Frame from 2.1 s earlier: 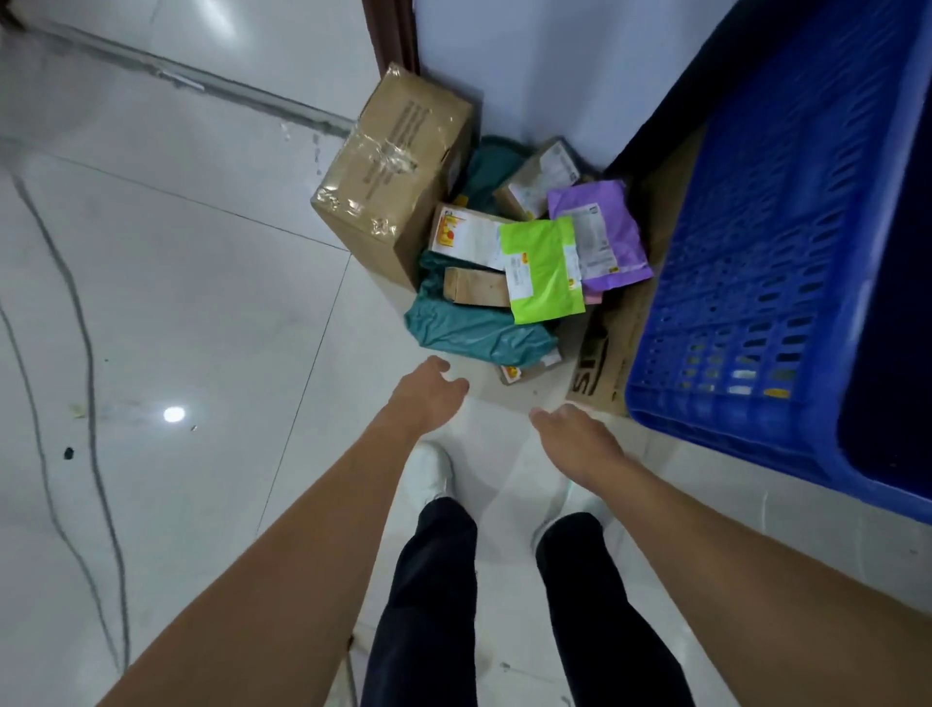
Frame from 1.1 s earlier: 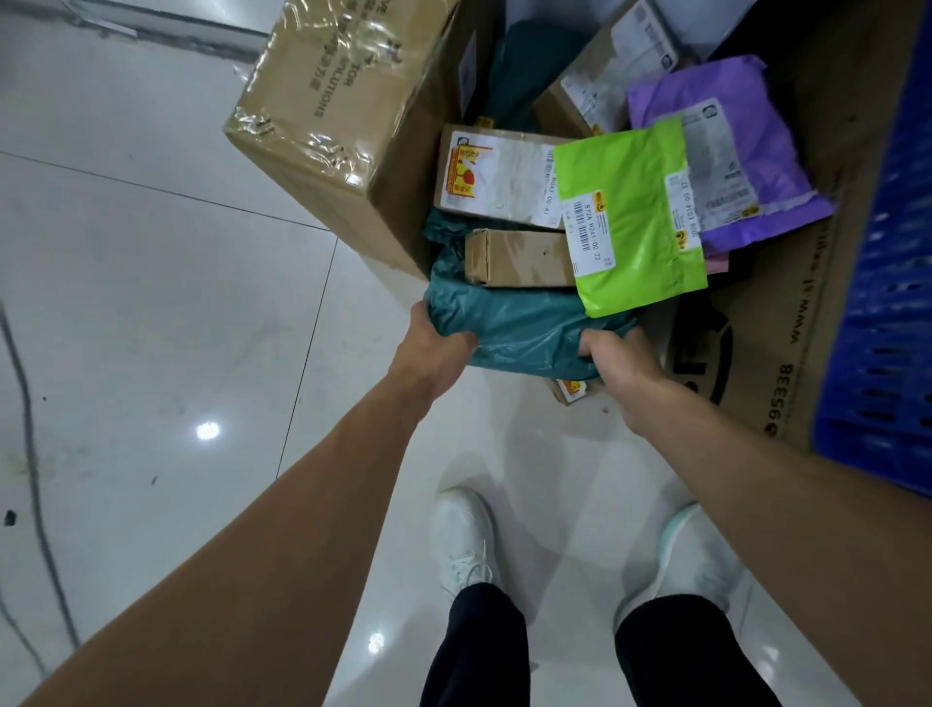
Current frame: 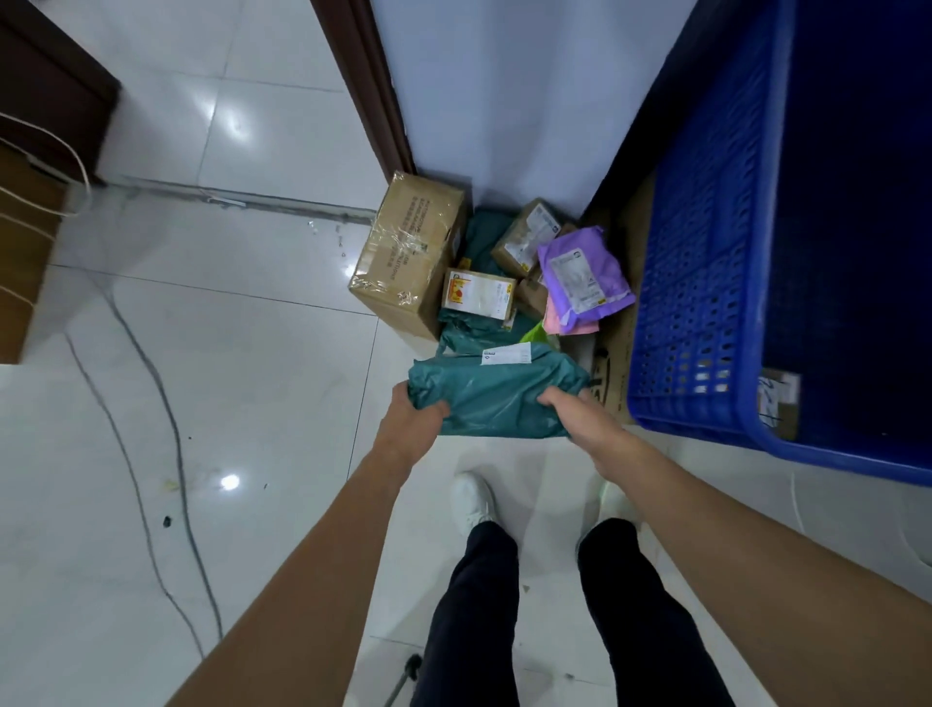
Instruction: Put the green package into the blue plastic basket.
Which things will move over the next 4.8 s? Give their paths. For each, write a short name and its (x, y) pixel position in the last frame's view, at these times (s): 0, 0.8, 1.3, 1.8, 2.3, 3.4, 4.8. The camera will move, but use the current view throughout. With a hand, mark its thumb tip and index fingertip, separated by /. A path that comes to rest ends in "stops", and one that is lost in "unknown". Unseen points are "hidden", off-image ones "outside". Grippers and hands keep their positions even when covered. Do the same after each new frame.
dark green plastic package: (495, 394) (571, 378) outside outside outside (772, 319) (797, 328)
left hand: (450, 406)/(422, 386) (402, 325)/(384, 356) (635, 229)/(584, 230) outside outside (733, 320)/(683, 305) (886, 347)/(833, 332)
right hand: (536, 397)/(545, 390) (728, 316)/(709, 355) outside outside outside (829, 339)/(809, 330) outside/(915, 327)

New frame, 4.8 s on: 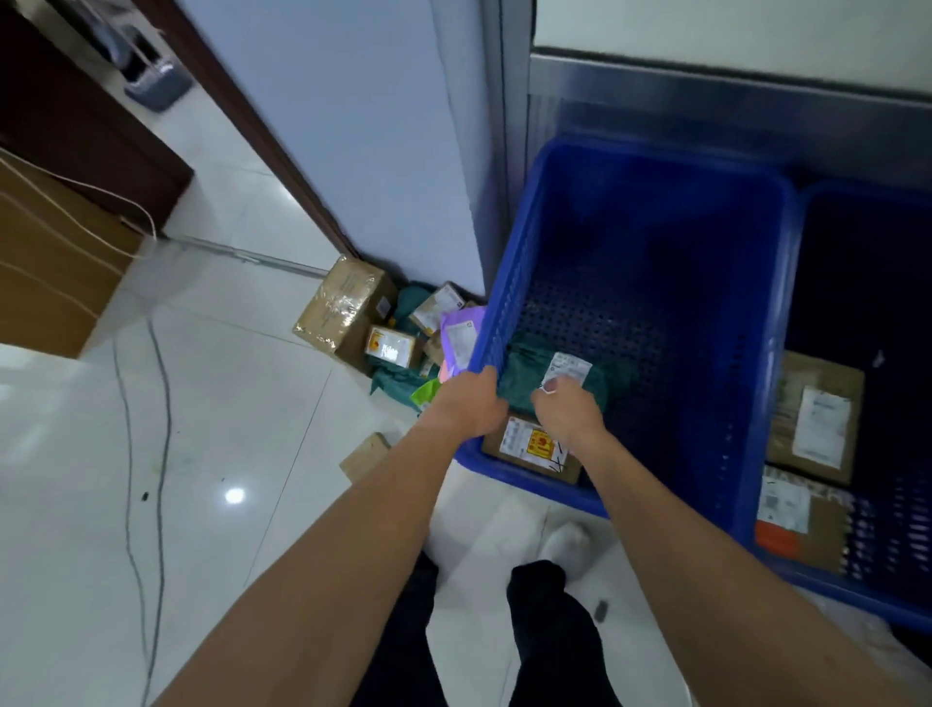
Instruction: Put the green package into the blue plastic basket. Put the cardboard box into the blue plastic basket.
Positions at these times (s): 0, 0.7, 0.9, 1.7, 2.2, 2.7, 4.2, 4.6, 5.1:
small cardboard box marked 3-4: (366, 458) (366, 458) (366, 458) (362, 461) (355, 440) (328, 413) (665, 442) (634, 456) (619, 478)
left hand: (499, 400)/(485, 389) (280, 465)/(277, 463) (299, 492)/(299, 489) (348, 470)/(349, 474) (332, 448)/(335, 450) (284, 411)/(295, 422) (613, 435)/(622, 436) (598, 436)/(607, 433) (601, 456)/(599, 455)
right hand: (535, 388)/(544, 393) (360, 438)/(377, 448) (362, 458)/(381, 461) (371, 443)/(377, 444) (365, 419)/(372, 426) (351, 386)/(360, 396) (708, 434)/(722, 407) (644, 460)/(669, 436) (639, 474)/(654, 460)

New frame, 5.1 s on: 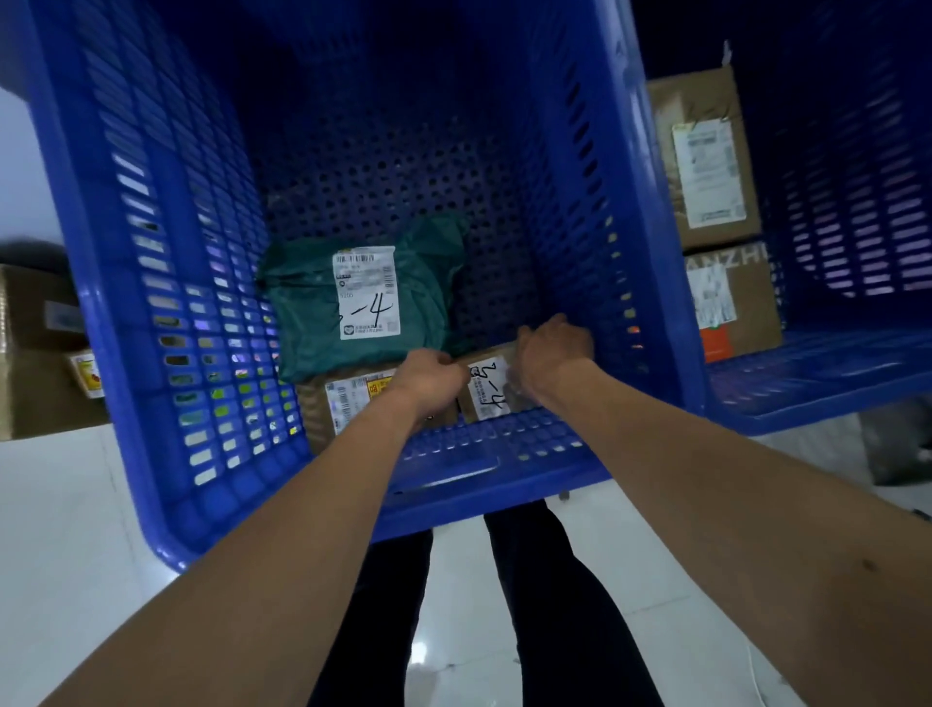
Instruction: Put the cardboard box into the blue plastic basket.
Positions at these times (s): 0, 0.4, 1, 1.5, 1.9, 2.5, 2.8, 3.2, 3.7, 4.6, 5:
small cardboard box with yellow-red sticker: (297, 412) (297, 412) (297, 412) (297, 412) (297, 412) (297, 412) (297, 412) (297, 412) (294, 419) (294, 450) (254, 469)
left hand: (464, 372)/(464, 368) (451, 370)/(450, 359) (453, 380)/(460, 367) (437, 442)/(429, 400) (259, 612)/(268, 530) outside outside (134, 552)/(153, 533) (256, 471)/(265, 461) (260, 475)/(271, 465) (208, 502)/(210, 495)
right hand: (525, 363)/(536, 331) (524, 356)/(534, 349) (506, 381)/(522, 344) (536, 425)/(544, 389) (426, 502)/(447, 406) (2, 692)/(89, 603) (2, 678)/(65, 623) (198, 511)/(226, 481) (281, 424)/(304, 391) (293, 425)/(321, 409) (255, 446)/(285, 421)

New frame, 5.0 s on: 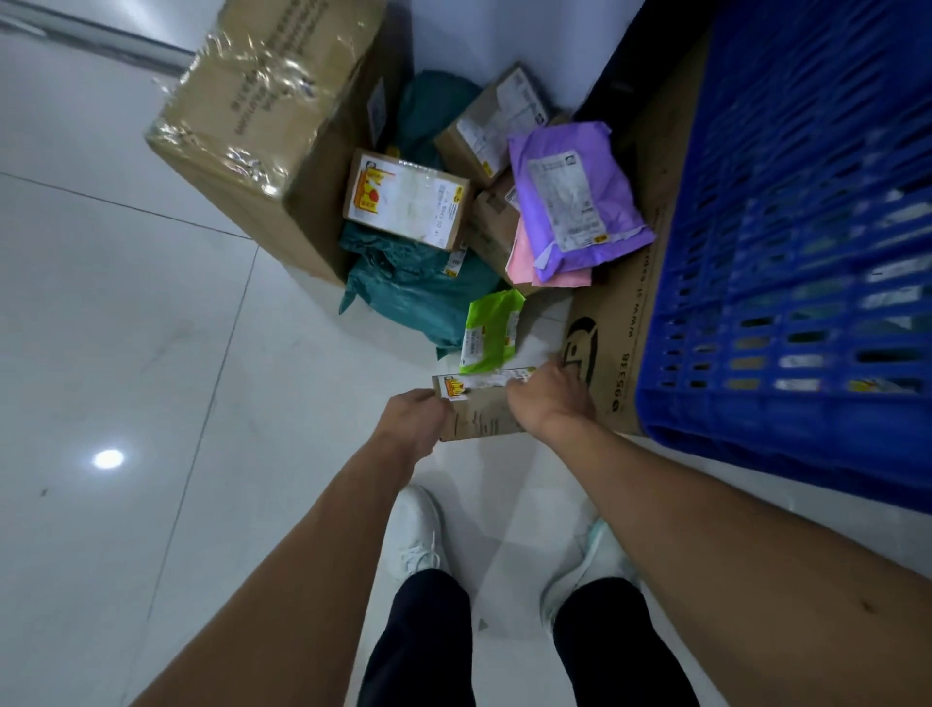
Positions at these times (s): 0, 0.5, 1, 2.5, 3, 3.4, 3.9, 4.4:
small cardboard box with yellow-red sticker: (486, 402) (509, 406) hidden hidden outside outside outside outside
left hand: (439, 415)/(456, 407) (366, 401)/(395, 384) unknown
right hand: (516, 375)/(548, 366) (621, 352)/(672, 330) unknown

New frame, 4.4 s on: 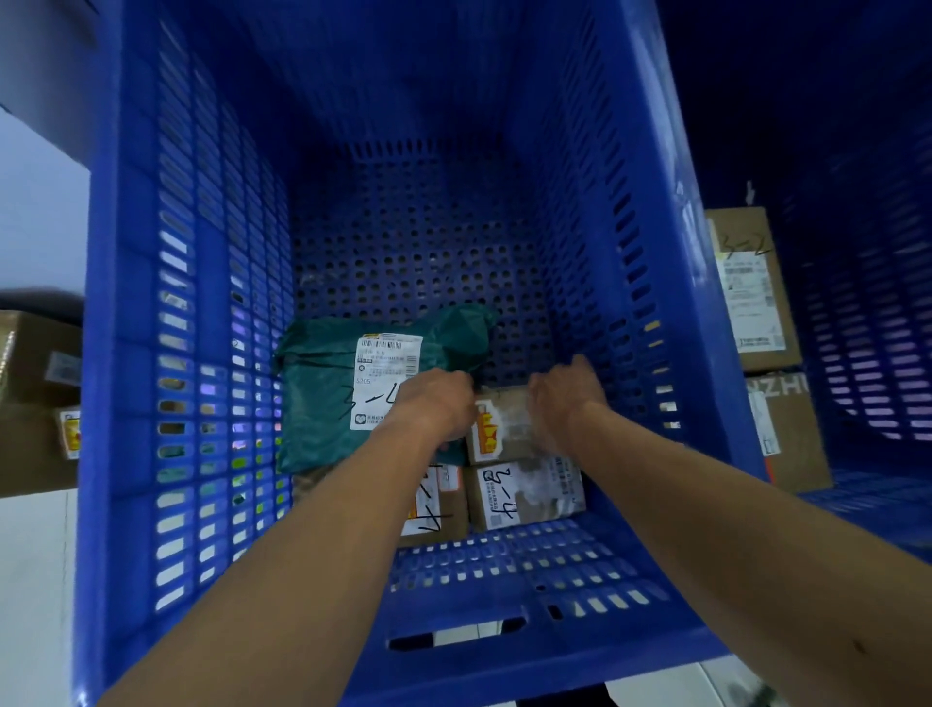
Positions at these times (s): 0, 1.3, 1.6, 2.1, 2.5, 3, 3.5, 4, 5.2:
cardboard box with large white label: (70, 433) (70, 433) (70, 433) (70, 433) (70, 433) (70, 433) (70, 433) (70, 433) (35, 462)
left hand: (459, 398)/(460, 392) (368, 489)/(363, 433) (7, 605)/(100, 498) unknown
right hand: (545, 411)/(547, 376) (466, 538)/(505, 457) outside unknown

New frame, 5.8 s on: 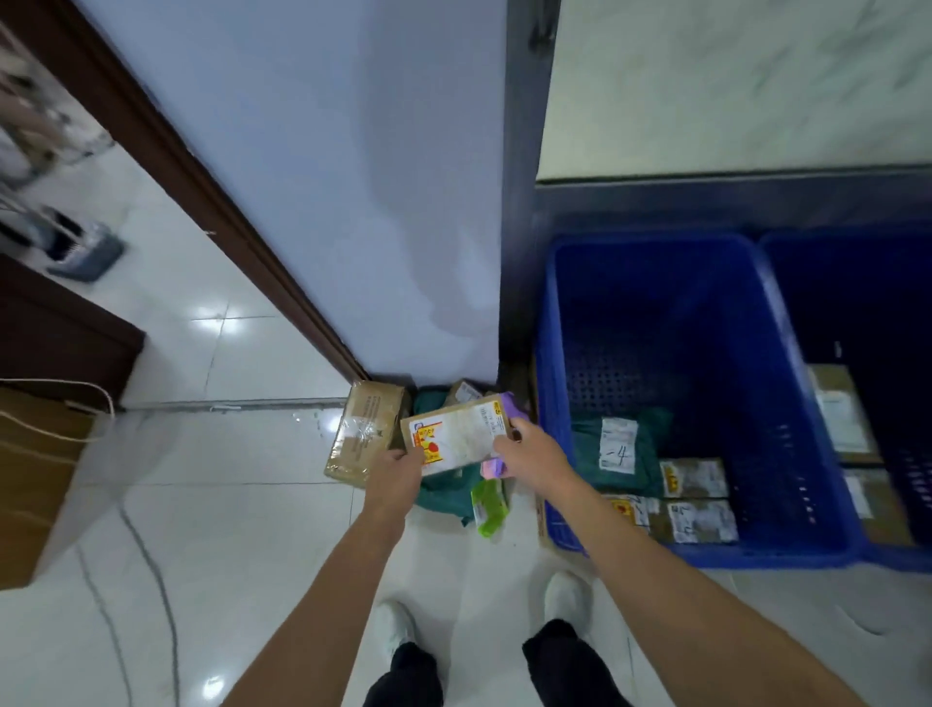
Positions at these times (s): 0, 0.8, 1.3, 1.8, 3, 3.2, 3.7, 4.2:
cardboard box with large white label: (457, 436) (623, 459) (774, 488) (868, 439) (695, 427) (692, 431) stops
left hand: (425, 456)/(434, 462) (558, 478)/(562, 488) (689, 489)/(703, 514) (819, 439)/(798, 461) (675, 444)/(660, 412) (670, 441)/(660, 410) (660, 429)/(662, 417) (672, 434)/(670, 414)
right hand: (496, 443)/(494, 430) (687, 480)/(677, 463) (866, 506)/(857, 499) (928, 460)/(928, 441) (714, 440)/(709, 393) (710, 439)/(705, 399) (704, 432)/(699, 407) (704, 448)/(703, 421)

